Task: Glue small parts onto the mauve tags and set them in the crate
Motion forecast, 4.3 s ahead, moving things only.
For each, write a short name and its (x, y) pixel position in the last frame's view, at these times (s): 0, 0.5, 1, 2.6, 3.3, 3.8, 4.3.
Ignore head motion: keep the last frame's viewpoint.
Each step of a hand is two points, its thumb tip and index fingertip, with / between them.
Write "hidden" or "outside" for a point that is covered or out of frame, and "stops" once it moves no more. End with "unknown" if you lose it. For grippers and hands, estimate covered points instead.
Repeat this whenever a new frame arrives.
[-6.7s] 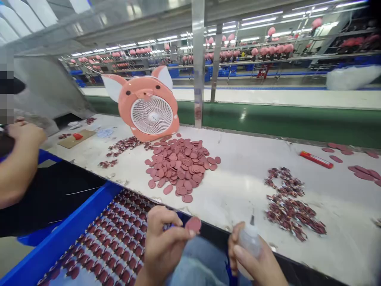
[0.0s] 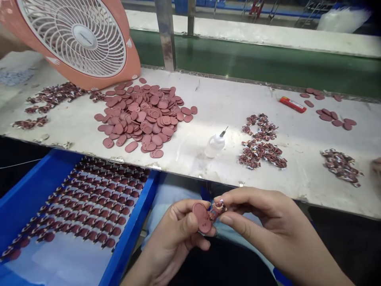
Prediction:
mauve oval tag: (201, 218) (200, 217) (199, 217) (195, 235) (187, 228) (190, 214) (190, 214)
small brown and white part: (217, 209) (210, 216) (208, 220) (204, 247) (198, 250) (197, 229) (197, 230)
left hand: (199, 213)/(208, 213) (197, 214)/(205, 216) (196, 213)/(204, 215) (202, 258)/(197, 223) (187, 244)/(193, 217) (184, 218)/(196, 212) (187, 217)/(198, 213)
right hand: (220, 215)/(213, 207) (215, 224)/(203, 219) (212, 227)/(203, 229) unknown

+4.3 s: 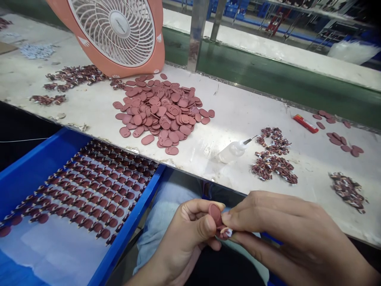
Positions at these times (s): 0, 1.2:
mauve oval tag: (215, 215) (198, 211)
small brown and white part: (224, 232) (203, 215)
left hand: (216, 217)/(219, 215) (188, 203)/(204, 212)
right hand: (231, 241)/(226, 237) (216, 222)/(201, 206)

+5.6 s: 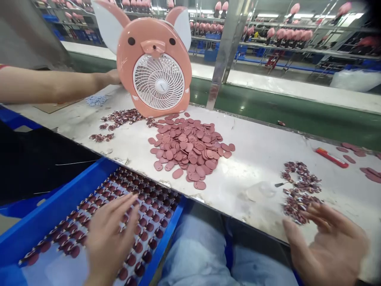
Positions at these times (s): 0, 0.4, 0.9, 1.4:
clear glue bottle with needle tip: (262, 191) (260, 189) (256, 231) (256, 233)
mauve oval tag: (200, 185) (216, 211) (261, 285) hidden
left hand: (134, 214)/(132, 199) (206, 212)/(213, 206) outside/(260, 277) (249, 279)/(267, 275)
right hand: (284, 218)/(318, 199) (253, 194)/(255, 183) (243, 247)/(238, 235) (241, 231)/(239, 231)

